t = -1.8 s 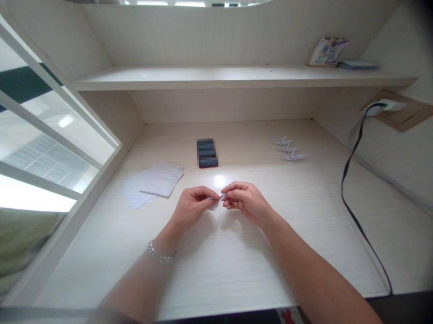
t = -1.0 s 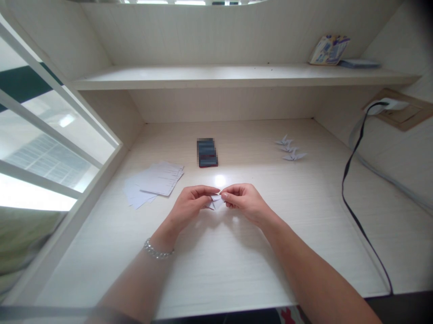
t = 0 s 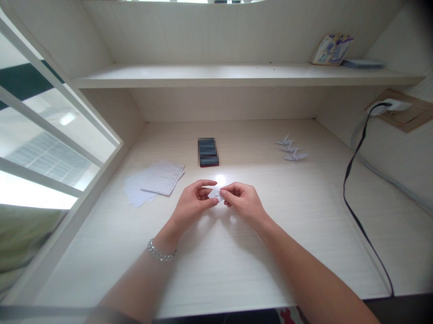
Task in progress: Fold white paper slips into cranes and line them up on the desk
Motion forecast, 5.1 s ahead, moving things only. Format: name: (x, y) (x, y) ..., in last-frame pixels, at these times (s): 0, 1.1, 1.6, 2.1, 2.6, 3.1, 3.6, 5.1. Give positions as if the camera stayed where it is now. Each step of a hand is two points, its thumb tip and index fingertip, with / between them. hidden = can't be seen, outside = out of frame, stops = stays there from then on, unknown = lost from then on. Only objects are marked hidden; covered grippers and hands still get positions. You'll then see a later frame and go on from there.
left hand: (220, 200)/(217, 185) (214, 194)/(217, 191) (212, 192)/(215, 189) (216, 194)/(215, 187) (217, 194)/(214, 187) (215, 192)/(216, 188) (214, 192)/(211, 185) (217, 194)/(217, 196)

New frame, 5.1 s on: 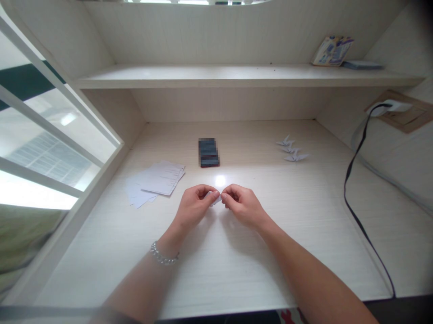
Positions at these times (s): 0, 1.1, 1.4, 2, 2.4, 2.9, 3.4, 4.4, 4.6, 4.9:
partly folded white paper: (218, 199) (216, 198) (211, 193) (222, 207) (236, 193) (232, 193) (222, 200) (224, 196) stops
left hand: (218, 194)/(218, 196) (215, 195)/(215, 198) (212, 192)/(212, 194) (218, 202)/(220, 206) (210, 200)/(214, 201) (214, 196)/(216, 198) (221, 196)/(221, 199) stops
right hand: (225, 196)/(223, 203) (226, 198)/(223, 201) (231, 196)/(228, 199) (228, 200)/(226, 203) (243, 189)/(243, 191) (239, 189)/(239, 191) (229, 198)/(226, 201) (230, 188)/(228, 190) (231, 186)/(227, 187) (230, 189)/(227, 183)

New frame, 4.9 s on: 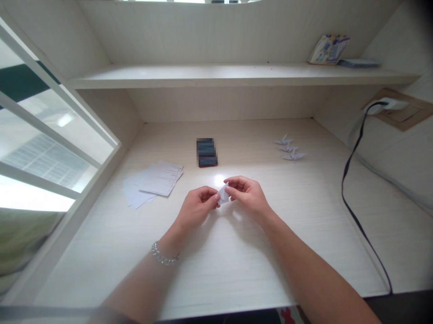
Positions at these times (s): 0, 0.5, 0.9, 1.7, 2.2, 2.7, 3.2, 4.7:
partly folded white paper: (223, 195) (224, 196) (223, 195) (223, 195) (220, 189) (218, 186) (217, 186) (221, 193)
left hand: (221, 196)/(221, 198) (222, 198)/(222, 201) (220, 197)/(220, 200) (220, 197)/(221, 201) (218, 193)/(218, 192) (219, 194)/(219, 188) (218, 194)/(217, 186) (219, 190)/(222, 194)

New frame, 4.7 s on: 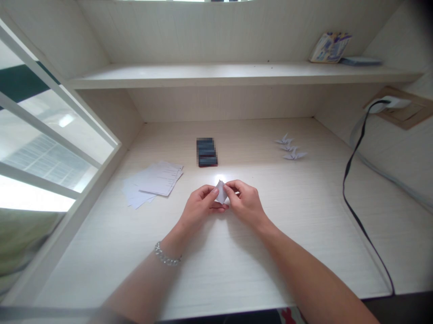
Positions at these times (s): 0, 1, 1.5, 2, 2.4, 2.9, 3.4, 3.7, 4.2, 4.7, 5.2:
partly folded white paper: (221, 193) (217, 194) (212, 191) (216, 192) (220, 187) (219, 187) (217, 187) (217, 187) (221, 187) (219, 192) (220, 203)
left hand: (219, 190)/(222, 194) (216, 187)/(222, 190) (211, 185)/(216, 190) (213, 187)/(217, 192) (220, 195)/(218, 181) (218, 196)/(218, 182) (216, 195)/(216, 180) (214, 194)/(215, 181) (216, 193)/(217, 185) (215, 191)/(221, 190) (217, 197)/(220, 204)
right hand: (228, 188)/(223, 190) (227, 190)/(220, 188) (223, 192)/(217, 191) (220, 199)/(214, 197) (222, 189)/(217, 191) (220, 192)/(212, 192) (225, 185)/(221, 190) (225, 184)/(219, 190) (229, 182)/(220, 183) (225, 189)/(225, 182) (227, 188)/(224, 185)

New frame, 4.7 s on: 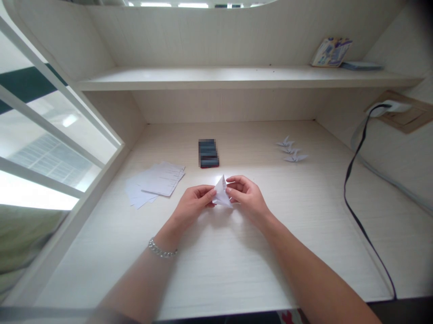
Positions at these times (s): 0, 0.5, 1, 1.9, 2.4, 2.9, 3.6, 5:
partly folded white paper: (221, 193) (223, 204) (222, 200) (214, 192) (216, 194) (211, 192) (212, 194) (217, 200)
left hand: (218, 192)/(223, 191) (220, 198)/(223, 204) (222, 201)/(225, 195) (215, 195)/(215, 188) (219, 197)/(219, 187) (216, 190)/(217, 187) (217, 191)/(216, 186) (221, 193)/(221, 188)
right hand: (228, 190)/(227, 183) (229, 189)/(226, 186) (230, 193)/(223, 189) (223, 195)/(218, 193) (225, 193)/(219, 192) (220, 194)/(218, 189) stops

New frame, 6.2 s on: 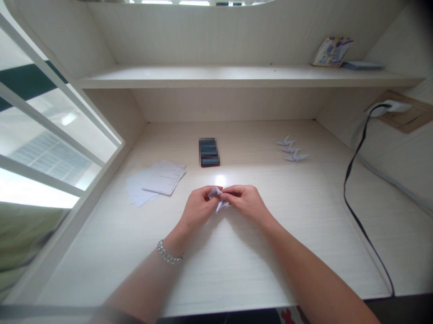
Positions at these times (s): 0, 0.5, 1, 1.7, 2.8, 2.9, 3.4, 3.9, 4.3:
left hand: (223, 196)/(226, 192) (222, 197)/(226, 200) (223, 200)/(228, 203) (222, 204)/(227, 208) (221, 197)/(225, 197) (220, 193)/(223, 191) (219, 194)/(221, 185) (215, 198)/(221, 184) (217, 196)/(221, 182)
right hand: (223, 196)/(219, 194) (223, 195)/(218, 192) (223, 194)/(219, 193) (224, 194)/(222, 191) (228, 188)/(224, 188) (227, 189)/(223, 188) (226, 195)/(222, 192) stops

